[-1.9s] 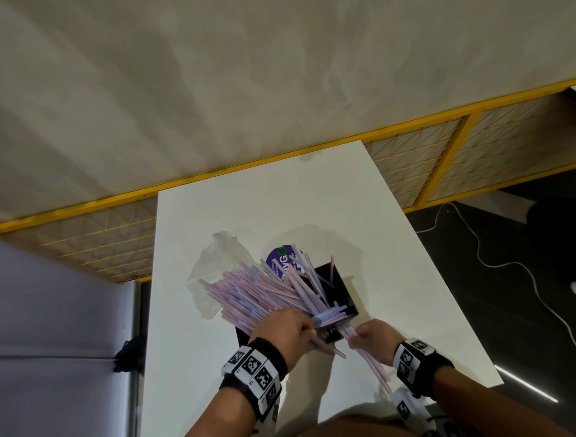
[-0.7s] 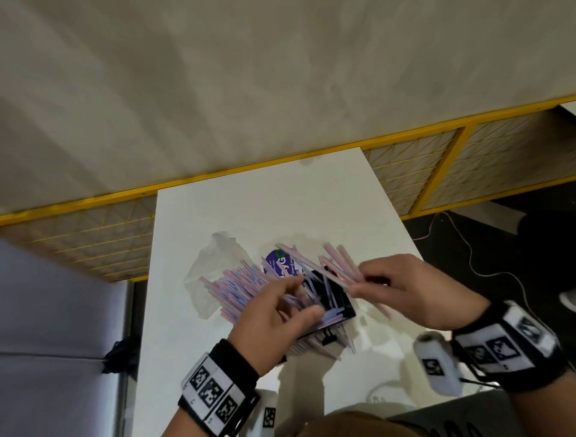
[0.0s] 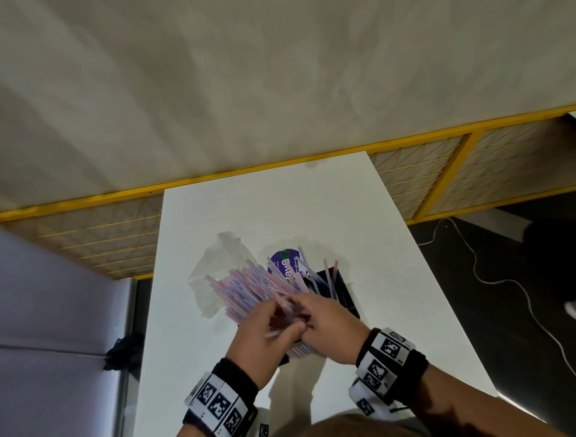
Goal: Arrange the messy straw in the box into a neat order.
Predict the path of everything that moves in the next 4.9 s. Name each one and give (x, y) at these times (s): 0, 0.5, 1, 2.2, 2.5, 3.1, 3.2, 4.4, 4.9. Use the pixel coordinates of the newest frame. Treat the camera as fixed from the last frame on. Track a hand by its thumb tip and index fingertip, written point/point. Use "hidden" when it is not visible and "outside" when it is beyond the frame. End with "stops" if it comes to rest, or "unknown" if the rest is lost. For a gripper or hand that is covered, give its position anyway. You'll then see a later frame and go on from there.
large pile of pink and blue straws: (256, 288) (256, 288) (256, 288) (265, 300) (268, 298) (266, 291) (266, 291) (263, 281) (265, 277)
black box: (328, 293) (328, 293) (328, 293) (294, 317) (295, 315) (293, 311) (292, 310) (295, 305) (295, 305)
small bunch of pink and blue straws: (290, 313) (281, 316) (294, 333) (299, 336) (301, 335) (301, 328) (302, 328) hidden hidden
left hand: (303, 326)/(298, 314) (287, 308)/(283, 307) (274, 336)/(274, 332) (310, 352)/(293, 337) (312, 355)/(296, 331) (305, 346)/(295, 323) (295, 340)/(289, 321) (250, 316)/(243, 324) (260, 314)/(250, 313)
right hand: (301, 325)/(279, 303) (297, 323)/(282, 316) (302, 358)/(307, 326) (313, 359)/(325, 335) (314, 360)/(324, 334) (303, 345)/(313, 320) (303, 341)/(313, 318) (257, 313)/(264, 318) (263, 307)/(263, 308)

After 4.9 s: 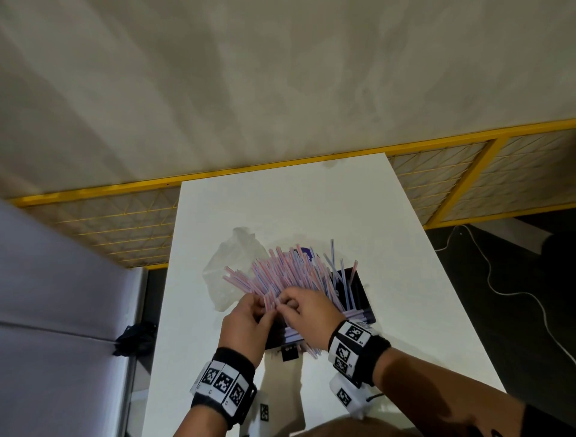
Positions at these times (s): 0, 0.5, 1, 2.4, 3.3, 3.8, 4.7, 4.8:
large pile of pink and blue straws: (284, 275) (283, 275) (286, 281) (291, 276) (285, 292) (287, 289) (285, 285) (285, 284)
black box: (328, 302) (328, 302) (328, 302) (328, 302) (328, 302) (308, 313) stops
small bunch of pink and blue straws: (271, 298) (277, 300) (277, 302) (281, 297) (307, 331) (309, 330) (311, 324) (310, 323)
left hand: (275, 311)/(265, 310) (283, 314)/(282, 315) (281, 310)/(277, 319) (283, 294)/(276, 295) (309, 332)/(305, 325) (305, 329)/(300, 330) (304, 327)/(309, 321) (303, 326)/(308, 321)
right hand: (279, 305)/(278, 305) (287, 304)/(284, 309) (295, 336)/(283, 309) (299, 312)/(305, 315) (318, 359)/(329, 340) (313, 367)/(332, 342) (308, 343)/(318, 328) (306, 343)/(315, 327)

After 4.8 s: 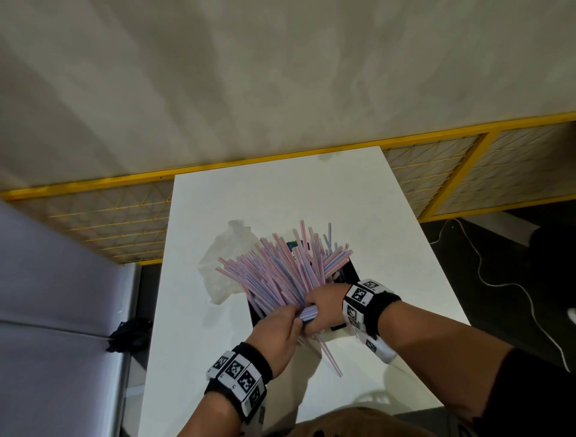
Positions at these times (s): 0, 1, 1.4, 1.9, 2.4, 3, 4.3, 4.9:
small bunch of pink and blue straws: hidden hidden hidden hidden hidden hidden (339, 350) (373, 374)
left hand: (301, 316)/(305, 311) (297, 315)/(301, 316) (292, 318)/(294, 317) (298, 318)/(296, 324) (298, 318)/(299, 318) (298, 319)/(299, 314) (271, 341)/(277, 337) (275, 334)/(276, 333)
right hand: (304, 332)/(313, 317) (295, 357)/(301, 327) (296, 356)/(297, 322) (300, 356)/(300, 329) (300, 355)/(298, 331) (301, 348)/(302, 332) (330, 347)/(336, 337) (387, 374)/(387, 375)

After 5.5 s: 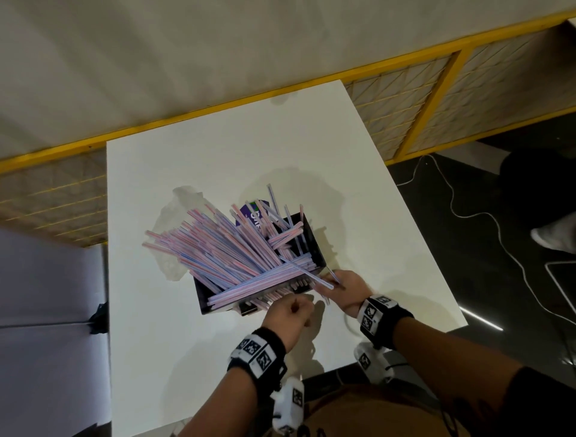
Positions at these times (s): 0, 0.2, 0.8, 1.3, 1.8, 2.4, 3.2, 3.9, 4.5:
black box: (259, 264) (259, 264) (259, 264) (259, 264) (259, 264) (270, 266) (273, 258) stops
small bunch of pink and blue straws: (337, 281) (336, 283) (335, 292) (336, 292) (335, 297) (347, 301) (374, 309) (272, 236) (271, 251)
left hand: (310, 304)/(313, 304) (315, 297)/(321, 300) (325, 290)/(322, 300) (323, 295)/(324, 299) (323, 296)/(325, 302) (296, 275)/(315, 284) (286, 265)/(303, 281) (220, 276)/(232, 272) (183, 233)/(201, 227)
right hand: (317, 287)/(331, 293) (322, 294)/(338, 300) (325, 305)/(337, 311) (323, 283)/(327, 287) (317, 285)/(331, 295) (337, 297)/(345, 307) (388, 317)/(394, 326) (284, 252)/(299, 256) (269, 261)/(273, 263)

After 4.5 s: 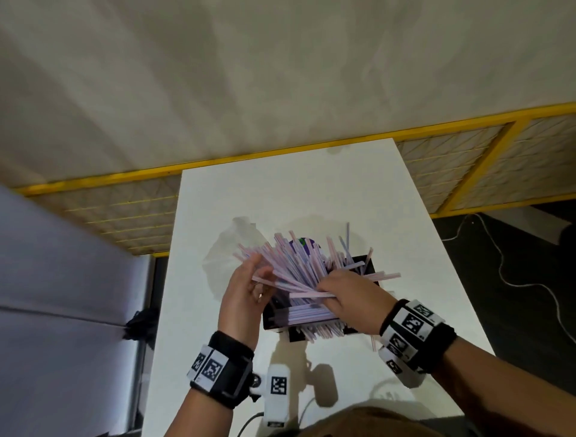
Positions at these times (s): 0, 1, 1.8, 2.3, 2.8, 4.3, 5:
small bunch of pink and blue straws: (320, 289) (320, 304) (339, 305) (341, 306) (344, 308) hidden hidden
left hand: (252, 261)/(262, 257) (288, 293)/(268, 283) (324, 310)/(325, 297) (326, 313)/(322, 299) (329, 315)/(324, 320) (343, 319)/(349, 307) (318, 319)/(308, 294)
right hand: (318, 298)/(320, 301) (351, 308)/(329, 309) (371, 299)/(359, 273) (372, 300)/(371, 299) (394, 302)/(369, 288) (351, 296)/(341, 293) (394, 283)/(377, 279)

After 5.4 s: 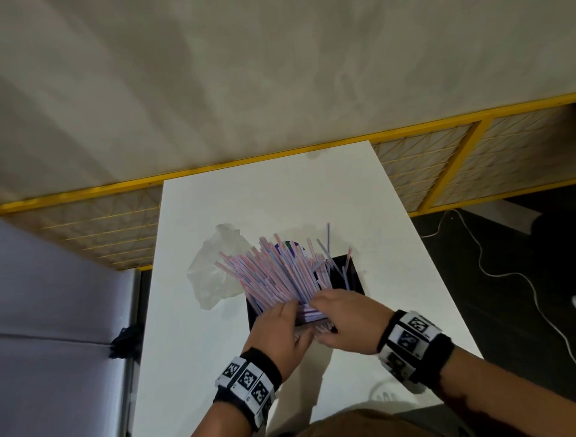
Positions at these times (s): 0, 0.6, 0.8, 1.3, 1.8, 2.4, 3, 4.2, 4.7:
few pink straws: hidden hidden hidden hidden hidden hidden (346, 310) (355, 319) (374, 338)
left hand: (312, 326)/(300, 296) (313, 333)/(298, 315) (315, 335)/(300, 313) (304, 325)/(290, 307) (309, 323)/(304, 304) (290, 323)/(294, 318) (285, 320)/(294, 312) stops
right hand: (315, 333)/(312, 312) (317, 339)/(314, 320) (313, 337)/(315, 321) (317, 321)/(307, 297) (319, 328)/(308, 302) (336, 328)/(335, 328) (346, 308)/(349, 319) (343, 306)/(351, 319) (367, 339)/(380, 349)

